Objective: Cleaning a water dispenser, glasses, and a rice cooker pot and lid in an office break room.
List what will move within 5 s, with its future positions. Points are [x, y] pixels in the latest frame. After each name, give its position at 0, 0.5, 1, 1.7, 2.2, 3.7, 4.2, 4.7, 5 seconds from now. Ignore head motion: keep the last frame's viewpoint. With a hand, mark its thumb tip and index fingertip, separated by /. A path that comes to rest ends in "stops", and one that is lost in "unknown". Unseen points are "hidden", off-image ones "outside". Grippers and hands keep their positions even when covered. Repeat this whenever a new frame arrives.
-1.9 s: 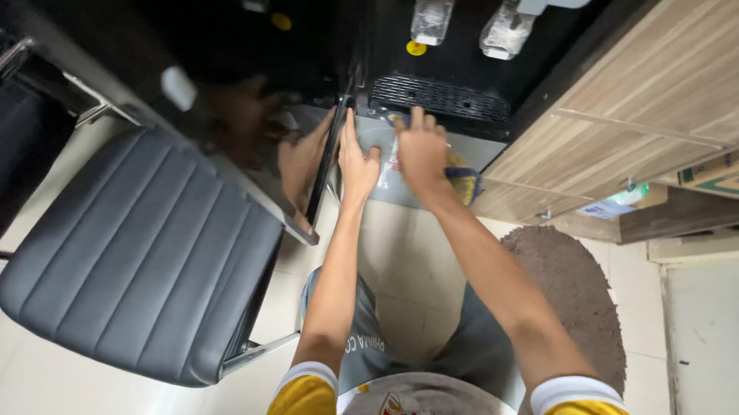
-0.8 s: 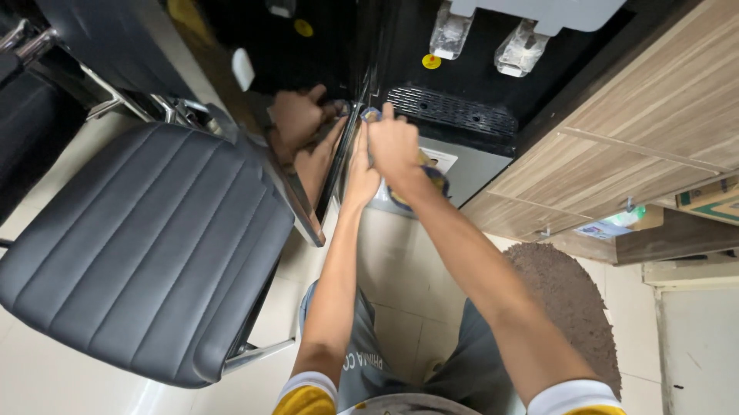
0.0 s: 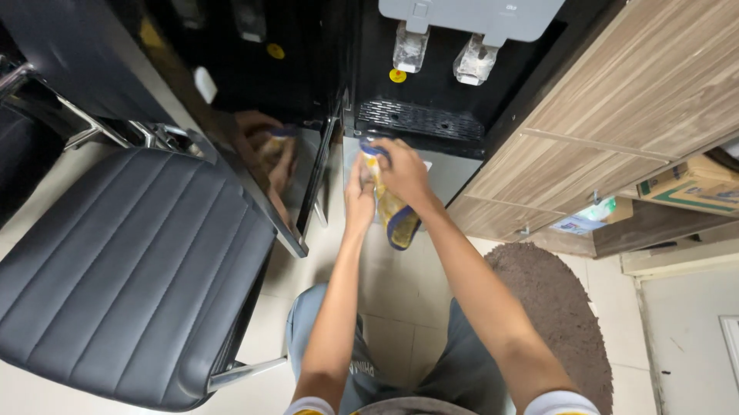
yellow cloth with blue trim: [390, 198] [403, 195] [415, 190] [488, 202] [489, 200] [443, 167] [416, 172] [452, 221] [525, 209]
glossy black water dispenser door: [237, 104] [237, 104] [237, 104] [237, 104] [237, 104] [237, 104] [237, 104] [399, 88] [455, 34]
left hand: [369, 181]/[361, 151] [391, 173]/[392, 154] [390, 149]/[372, 111] [429, 160]/[420, 112] [440, 160]/[436, 118] [414, 145]/[426, 100] [395, 217]/[374, 210] [390, 225]/[367, 212] [469, 186]/[459, 157]
right hand: [380, 157]/[373, 142] [406, 180]/[401, 148] [404, 125]/[395, 108] [497, 137]/[496, 128] [499, 132]/[496, 121] [427, 99]/[426, 91] [393, 122]/[392, 101] [456, 188]/[457, 175] [549, 180]/[552, 169]

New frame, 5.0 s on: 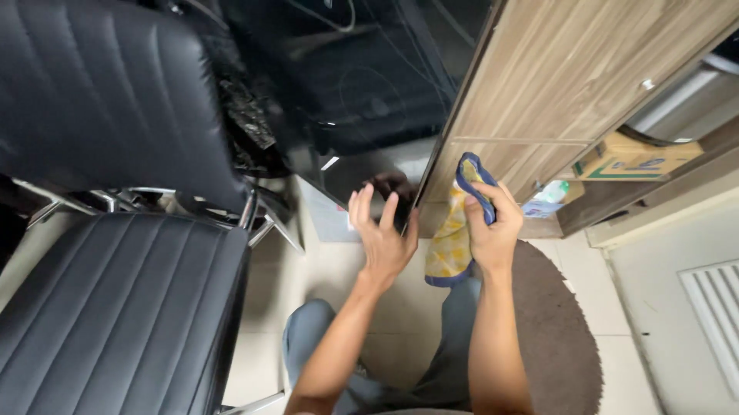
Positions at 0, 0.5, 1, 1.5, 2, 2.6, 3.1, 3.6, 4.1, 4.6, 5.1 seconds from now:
yellow cloth with blue trim: [456, 225] [519, 130] [634, 61] [518, 93] [555, 116] outside outside outside outside outside outside
glossy black water dispenser door: [364, 98] outside outside [427, 28] stops
left hand: [410, 209]/[391, 193] [483, 102]/[480, 19] outside outside outside outside outside outside outside outside outside
right hand: [471, 198]/[472, 188] [556, 75]/[555, 70] outside outside [585, 29]/outside outside outside outside outside outside outside

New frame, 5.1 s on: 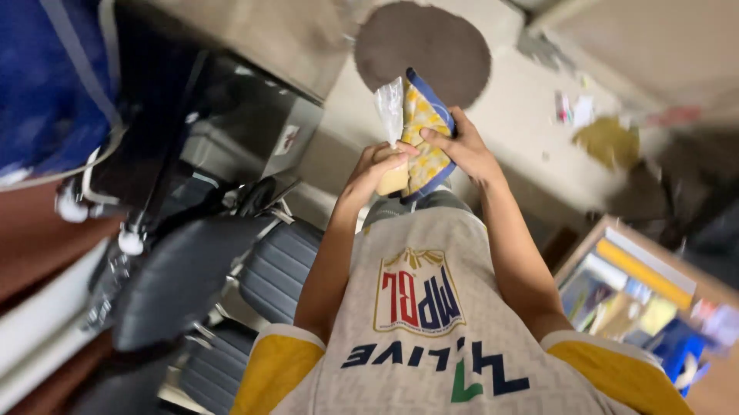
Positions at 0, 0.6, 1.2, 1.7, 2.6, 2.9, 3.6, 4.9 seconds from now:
yellow cloth with blue trim: [425, 136] [593, 186] [616, 200] [560, 190] [376, 12] outside outside outside
small plastic bag of tan powder: [393, 171] [522, 193] [544, 181] [499, 207] [357, 97] [343, 43] [307, 8] outside
left hand: [404, 156]/[415, 154] [577, 188]/[572, 193] [606, 161]/[593, 178] [544, 200]/[551, 206] [344, 70]/[359, 64] outside outside outside
right hand: [423, 132]/[431, 120] [614, 185]/[619, 167] [635, 204]/[652, 184] [569, 195]/[590, 169] [399, 11]/outside outside outside outside

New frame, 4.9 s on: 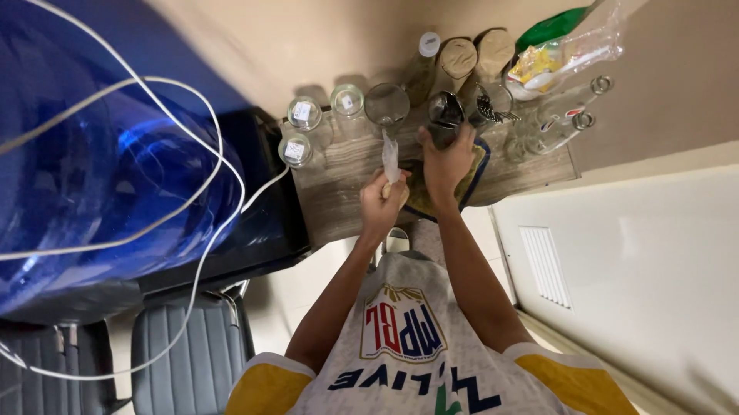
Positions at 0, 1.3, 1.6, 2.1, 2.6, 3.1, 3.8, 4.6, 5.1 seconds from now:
small plastic bag of tan powder: [390, 182] [393, 207] [354, 250] outside outside outside outside outside outside
drinking glass holding spoons: [445, 119] [446, 145] [439, 187] [376, 300] [290, 413] outside outside outside outside
left hand: [402, 176]/[405, 173] [398, 183]/[400, 181] [379, 200]/[384, 201] [335, 311]/[339, 302] [275, 395]/[279, 385] outside outside outside outside
right hand: [420, 129]/[458, 121] [426, 159]/[475, 135] [419, 200]/[450, 178] [368, 298]/[398, 281] [304, 391]/[336, 369] outside outside outside outside

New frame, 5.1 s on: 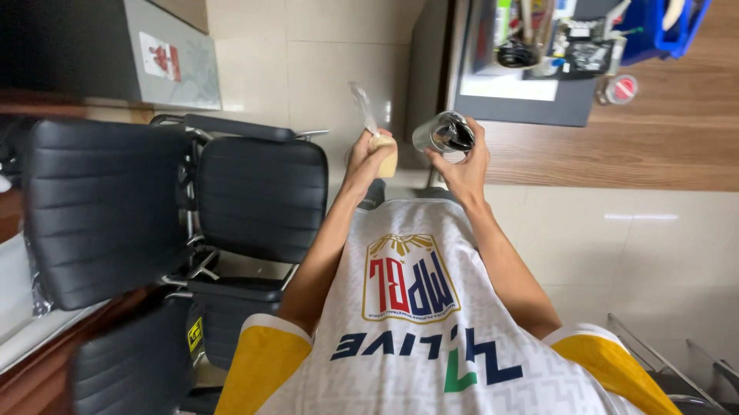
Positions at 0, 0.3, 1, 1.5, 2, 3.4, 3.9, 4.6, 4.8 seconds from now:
small plastic bag of tan powder: [382, 153] [395, 131] [395, 94] [410, 123] [410, 123] [410, 123] [410, 123] hidden hidden
drinking glass holding spoons: [445, 135] [461, 117] [449, 100] [460, 126] [460, 126] [460, 126] [460, 126] hidden hidden
left hand: [390, 145]/[388, 139] [397, 136]/[386, 120] [389, 121]/[377, 100] [360, 126]/[356, 95] [361, 121]/[342, 92] [349, 167]/[333, 144] [284, 243]/[286, 223] [153, 242]/[155, 227] [123, 180]/[126, 166]
right hand: [427, 150]/[462, 117] [428, 136]/[461, 109] [413, 135]/[443, 100] [457, 119]/[456, 98] [450, 137]/[458, 113] [426, 225]/[432, 234] [304, 260]/[315, 262] [164, 230]/[169, 222] [155, 182]/[164, 174]

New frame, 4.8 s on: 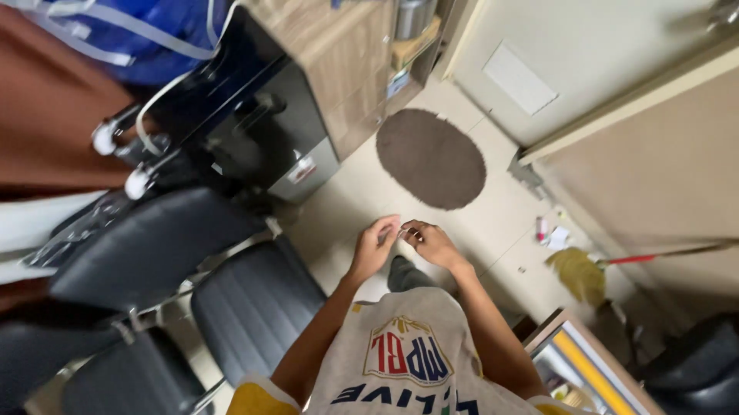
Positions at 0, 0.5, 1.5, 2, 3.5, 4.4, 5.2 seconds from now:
empty clear drinking glass: hidden hidden outside outside outside outside [436, 13]
wooden cabinet door with metal knob: [341, 58] [341, 58] hidden hidden [360, 54] [373, 70] [372, 94]
left hand: [396, 228]/[397, 217] [401, 63]/[386, 39] outside outside [407, 2]/outside [417, 32]/[419, 37] [432, 81]/[415, 98]
right hand: [406, 234]/[404, 228] [426, 94]/[423, 88] outside outside outside outside [433, 39]/outside

